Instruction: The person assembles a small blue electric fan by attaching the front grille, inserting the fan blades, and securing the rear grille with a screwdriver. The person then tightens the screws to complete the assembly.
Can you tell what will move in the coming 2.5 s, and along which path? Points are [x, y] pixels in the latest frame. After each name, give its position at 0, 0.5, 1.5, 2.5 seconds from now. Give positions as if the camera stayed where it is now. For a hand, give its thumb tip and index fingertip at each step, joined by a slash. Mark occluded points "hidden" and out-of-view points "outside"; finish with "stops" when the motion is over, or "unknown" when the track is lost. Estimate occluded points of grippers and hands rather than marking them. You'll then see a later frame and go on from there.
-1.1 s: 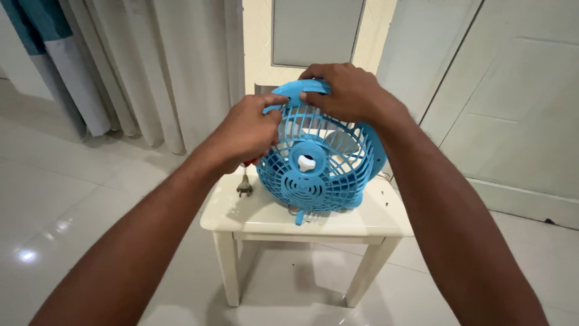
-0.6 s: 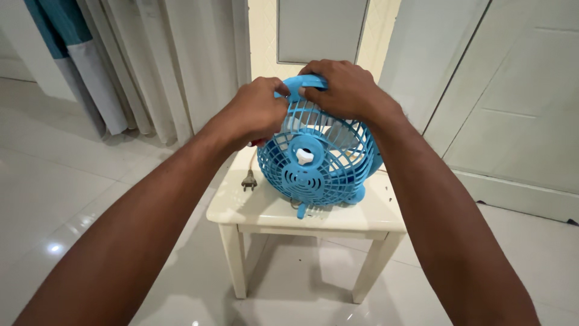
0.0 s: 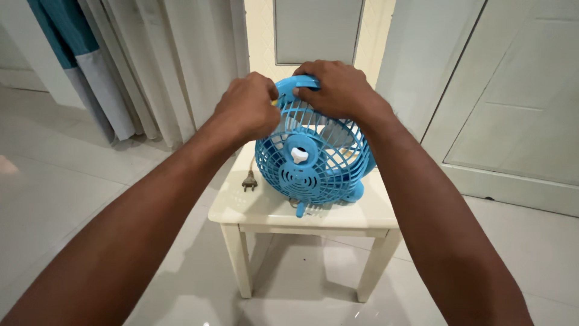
left hand: [270, 112]/[273, 99] [271, 100]/[267, 96] [273, 103]/[264, 88] [278, 112]/[275, 81]

